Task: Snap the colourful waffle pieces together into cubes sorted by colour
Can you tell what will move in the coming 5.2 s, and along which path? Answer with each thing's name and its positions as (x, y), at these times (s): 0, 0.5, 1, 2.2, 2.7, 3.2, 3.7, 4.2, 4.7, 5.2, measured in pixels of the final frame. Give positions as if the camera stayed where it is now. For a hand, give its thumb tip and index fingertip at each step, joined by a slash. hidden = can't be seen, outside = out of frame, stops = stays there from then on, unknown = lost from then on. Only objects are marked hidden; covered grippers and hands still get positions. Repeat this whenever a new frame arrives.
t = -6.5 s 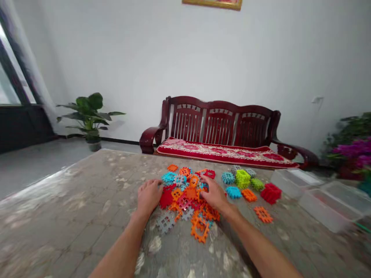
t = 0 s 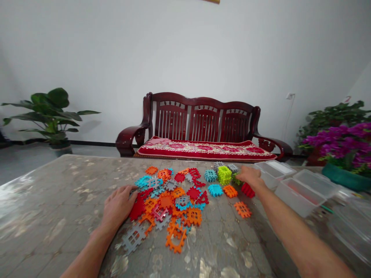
grey window waffle piece: (134, 236) (134, 236) (134, 236) (132, 238) (140, 232) (149, 225) (159, 218) stops
orange frame waffle piece: (176, 239) (176, 239) (176, 239) (176, 239) (176, 239) (188, 249) (184, 235) stops
left hand: (135, 191)/(137, 189) (136, 190)/(137, 187) (141, 190)/(141, 184) (135, 243)/(136, 195) (170, 216)/(159, 192) (193, 233)/(185, 200) (145, 195)/(144, 184) (137, 197)/(138, 191) stops
right hand: (239, 176)/(241, 173) (215, 190)/(211, 182) (185, 195)/(183, 189) (192, 206)/(195, 192) (195, 202)/(195, 193) (194, 202)/(193, 194) (194, 203)/(192, 196) (188, 216)/(187, 196) (192, 199)/(188, 191) (197, 195)/(193, 189)

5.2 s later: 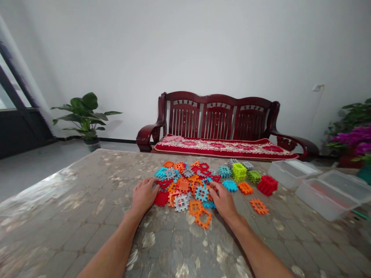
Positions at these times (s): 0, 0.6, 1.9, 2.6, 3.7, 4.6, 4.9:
blue lattice waffle piece: (201, 193) (198, 200) (210, 188) (223, 169) stops
blue waffle piece with round hole: (207, 181) (207, 181) (207, 181) (207, 181) (206, 183) (229, 183) (230, 183)
right hand: (211, 189)/(208, 183) (202, 198)/(201, 194) (209, 192)/(213, 180) (223, 168)/(227, 158) (206, 187)/(207, 176) (230, 184)/(233, 176) (213, 179)/(211, 173)

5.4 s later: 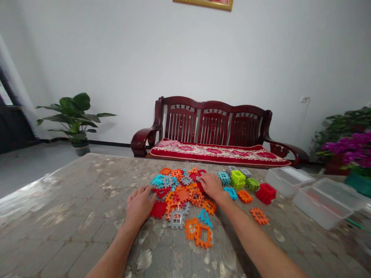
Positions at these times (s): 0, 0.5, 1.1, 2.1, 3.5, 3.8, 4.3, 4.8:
right hand: (201, 181)/(200, 182) (202, 184)/(199, 179) (210, 178)/(206, 178) (206, 187)/(207, 177) (199, 185)/(202, 174) (201, 185)/(203, 175) (199, 186)/(203, 175) (201, 182)/(203, 172)

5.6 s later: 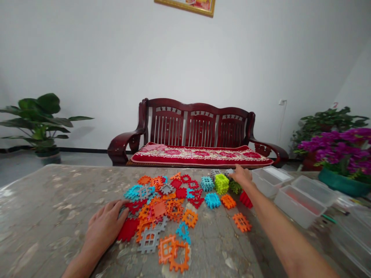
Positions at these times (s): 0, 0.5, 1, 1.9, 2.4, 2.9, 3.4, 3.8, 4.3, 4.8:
grey lattice waffle piece: (186, 178) (186, 178) (186, 178) (185, 178) (217, 167) (216, 170) stops
solid grey waffle piece: (167, 188) (167, 188) (167, 188) (167, 188) (167, 188) (167, 188) (165, 185) (171, 180) (179, 197) (187, 187)
right hand: (230, 174)/(234, 168) (229, 171)/(231, 164) (174, 191)/(173, 183) (183, 182)/(187, 173) (215, 169)/(221, 164) (207, 171)/(209, 166) (163, 190)/(167, 183) (172, 184)/(171, 177) (182, 206)/(181, 196) (191, 192)/(192, 182)

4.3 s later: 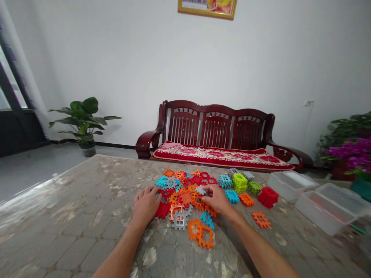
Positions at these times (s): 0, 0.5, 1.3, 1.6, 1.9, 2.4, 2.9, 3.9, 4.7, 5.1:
solid grey waffle piece: (201, 190) (209, 182) (247, 172) (248, 173) stops
grey square waffle piece: (171, 182) (171, 182) (171, 182) (171, 182) (171, 182) (170, 182) (184, 177) (216, 198) (215, 198) (214, 196)
left hand: (159, 194)/(160, 190) (158, 194)/(160, 190) (158, 194)/(159, 190) (158, 194)/(159, 190) (156, 192)/(155, 186) (169, 184)/(169, 178) (185, 178)/(184, 178) (213, 178)/(212, 173) (202, 181)/(202, 179) (206, 172)/(202, 170)
right hand: (203, 198)/(202, 190) (212, 187)/(212, 179) (249, 174)/(252, 169) (248, 172)/(249, 165) (213, 197)/(211, 187) (207, 206)/(205, 195) (209, 206)/(206, 194) (216, 196)/(213, 191) stops

